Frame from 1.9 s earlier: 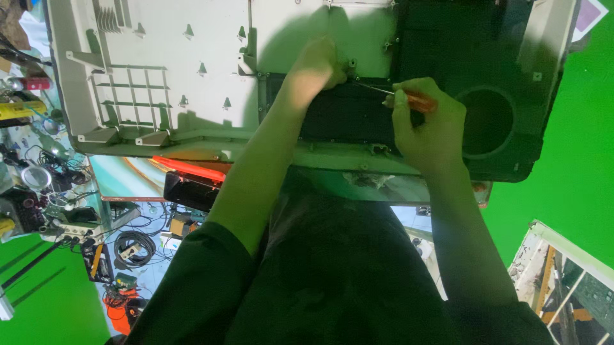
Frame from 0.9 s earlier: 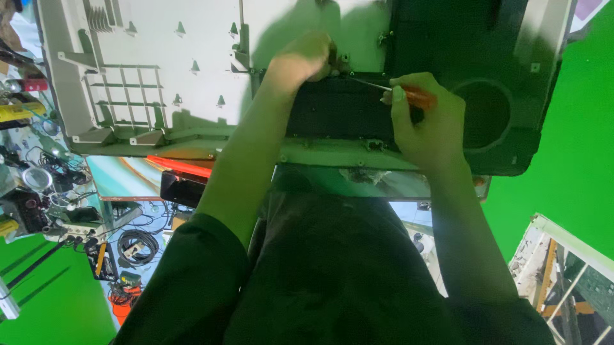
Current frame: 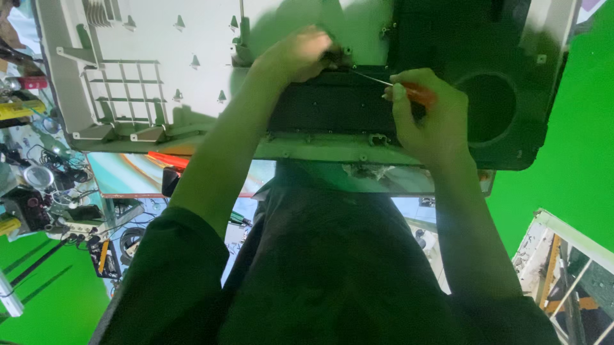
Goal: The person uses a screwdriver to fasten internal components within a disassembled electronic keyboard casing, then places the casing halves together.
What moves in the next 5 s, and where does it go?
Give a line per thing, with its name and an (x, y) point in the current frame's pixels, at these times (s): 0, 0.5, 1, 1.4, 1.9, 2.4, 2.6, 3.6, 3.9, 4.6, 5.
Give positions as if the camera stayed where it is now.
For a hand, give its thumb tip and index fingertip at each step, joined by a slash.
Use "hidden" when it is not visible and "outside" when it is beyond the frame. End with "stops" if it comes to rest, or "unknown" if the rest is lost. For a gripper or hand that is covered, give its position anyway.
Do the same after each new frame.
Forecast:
orange-handled screwdriver: (405, 89) (404, 90) (406, 89) (393, 85) (358, 48) (358, 54) (358, 53) (344, 59) (344, 53) (349, 59) (352, 55)
left hand: (329, 49)/(332, 37) (327, 58)/(327, 49) (332, 59)/(325, 51) (327, 50)/(329, 43) (349, 68)/(356, 55) (347, 66)/(357, 62) (343, 66)/(353, 61) (349, 72)/(348, 57) (349, 62)/(356, 48) (351, 69)/(357, 50) (355, 70)/(357, 65)
right hand: (397, 87)/(397, 77) (397, 86)/(396, 77) (398, 86)/(396, 76) (379, 85)/(383, 78) (346, 60)/(358, 54) (345, 62)/(360, 56) (345, 63)/(363, 52) (332, 62)/(353, 46) (352, 61)/(352, 41) (358, 67)/(357, 25) (356, 61)/(365, 49)

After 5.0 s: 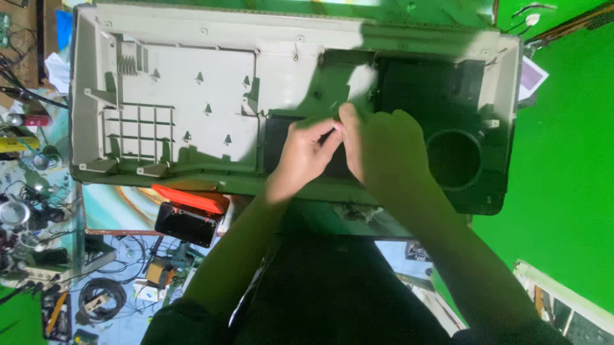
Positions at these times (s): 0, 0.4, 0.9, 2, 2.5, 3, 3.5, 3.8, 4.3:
orange-handled screwdriver: (339, 122) (336, 131) (333, 132) (329, 129) (326, 124) (327, 120) (327, 116) (327, 113) (275, 127)
left hand: (341, 132)/(343, 128) (339, 138)/(344, 127) (341, 138)/(346, 130) (333, 137)/(339, 131) (326, 135)/(331, 131) (333, 137)/(345, 130) (327, 137)/(338, 137) (323, 130)/(331, 125) (294, 159)/(293, 161)
right hand: (342, 128)/(349, 120) (345, 141)/(342, 116) (349, 138)/(346, 115) (335, 140)/(340, 126) (322, 128)/(332, 109) (346, 149)/(335, 127) (340, 153)/(334, 130) (336, 136)/(345, 107) (354, 163)/(351, 155)

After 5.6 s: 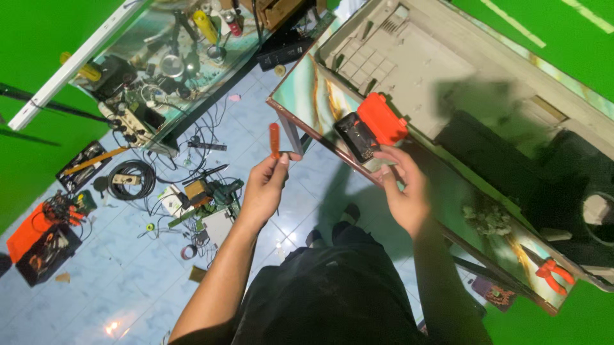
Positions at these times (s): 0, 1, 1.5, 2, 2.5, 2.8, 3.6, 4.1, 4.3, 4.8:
orange-handled screwdriver: (275, 147) (330, 121) (325, 116) (329, 109) (343, 97) (341, 99) (344, 90) (402, 101) (440, 102) (528, 125)
left hand: (286, 154)/(298, 157) (320, 113)/(327, 109) (317, 112)/(323, 110) (326, 98)/(330, 98) (343, 82)/(344, 85) (341, 90)/(347, 92) (345, 81)/(350, 82) (362, 75)/(368, 74) (391, 83)/(398, 79) (453, 101)/(457, 99)
right hand: (384, 167)/(384, 144) (342, 129)/(337, 126) (334, 128)/(325, 121) (337, 116)/(342, 113) (340, 87)/(348, 76) (350, 88)/(353, 80) (333, 80)/(339, 76) (401, 102)/(408, 100) (437, 109)/(447, 102) (525, 126)/(530, 120)

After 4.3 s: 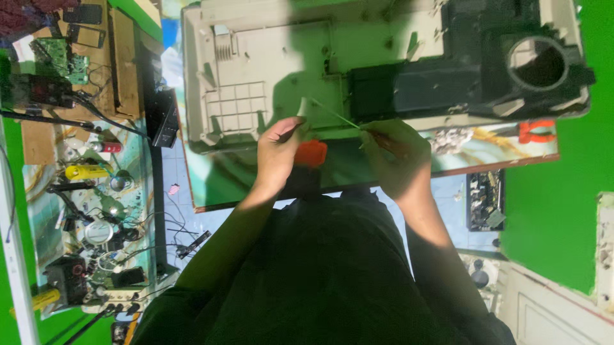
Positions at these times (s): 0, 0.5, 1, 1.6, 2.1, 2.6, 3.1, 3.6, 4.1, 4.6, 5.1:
orange-handled screwdriver: (363, 129) (447, 79) (441, 73) (448, 67) (445, 61) (443, 60) (439, 63) (438, 64) (434, 67) (433, 68) (429, 62)
left hand: (302, 129)/(303, 119) (361, 89)/(362, 83) (365, 81)/(366, 76) (367, 88)/(367, 85) (368, 86)/(367, 83) (370, 85)/(370, 81) (367, 88)/(366, 86) (366, 84)/(367, 81) stops
right hand: (367, 137)/(368, 125) (445, 83)/(443, 73) (436, 78)/(436, 67) (443, 64)/(444, 63) (440, 58)/(440, 58) (438, 59)/(437, 57) (436, 61)/(435, 59) (433, 62)/(433, 62) (428, 65)/(427, 64) (428, 66)/(427, 65) (417, 62)/(418, 59)

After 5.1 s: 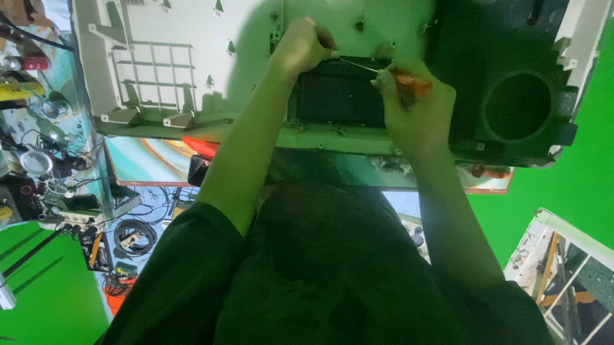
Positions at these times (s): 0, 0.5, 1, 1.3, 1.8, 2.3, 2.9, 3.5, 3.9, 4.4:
orange-handled screwdriver: (396, 78) (374, 62) (363, 53) (355, 49) (346, 36) hidden hidden hidden (344, 46) (336, 52)
left hand: (334, 54)/(333, 44) (329, 48)/(333, 41) (343, 61)/(350, 49) (340, 57)/(351, 60) (339, 48)/(350, 45) (345, 42)/(348, 41) (335, 60)/(340, 54) (336, 69)/(338, 63) (348, 63)/(348, 32) (340, 66)/(346, 49)
right hand: (380, 74)/(382, 68) (356, 67)/(367, 66) (347, 57)/(357, 54) (342, 60)/(347, 35) (357, 42)/(360, 26) (353, 46)/(354, 35) (345, 59)/(335, 21) (343, 69)/(333, 35) (350, 56)/(354, 40) (337, 60)/(352, 46)

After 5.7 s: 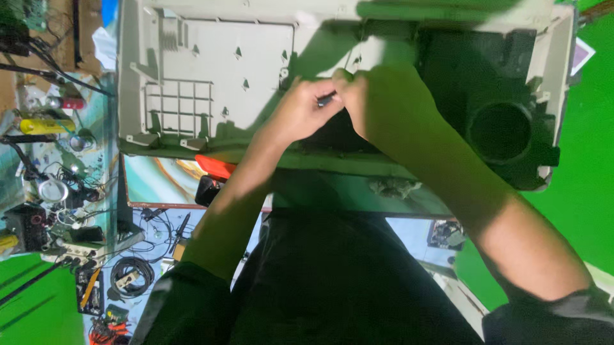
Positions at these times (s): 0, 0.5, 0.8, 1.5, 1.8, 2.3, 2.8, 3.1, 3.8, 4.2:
orange-handled screwdriver: hidden hidden hidden (360, 80) (379, 114) (356, 129) (314, 151) (299, 138) (244, 229) (240, 234)
left hand: (342, 100)/(346, 93) (342, 97)/(349, 90) (342, 97)/(349, 90) (335, 88)/(333, 59) (308, 98)/(309, 85) (289, 125)/(267, 130) (305, 148)/(315, 137) (294, 153)/(302, 150) (248, 233)/(248, 227) (235, 239)/(229, 228)
right hand: (351, 96)/(344, 79) (350, 91)/(347, 73) (354, 91)/(343, 78) (363, 93)/(370, 75) (392, 120)/(396, 106) (385, 138)/(380, 131) (354, 158)/(343, 167) (332, 175)/(328, 167) (283, 215)/(292, 213) (300, 236)/(303, 235)

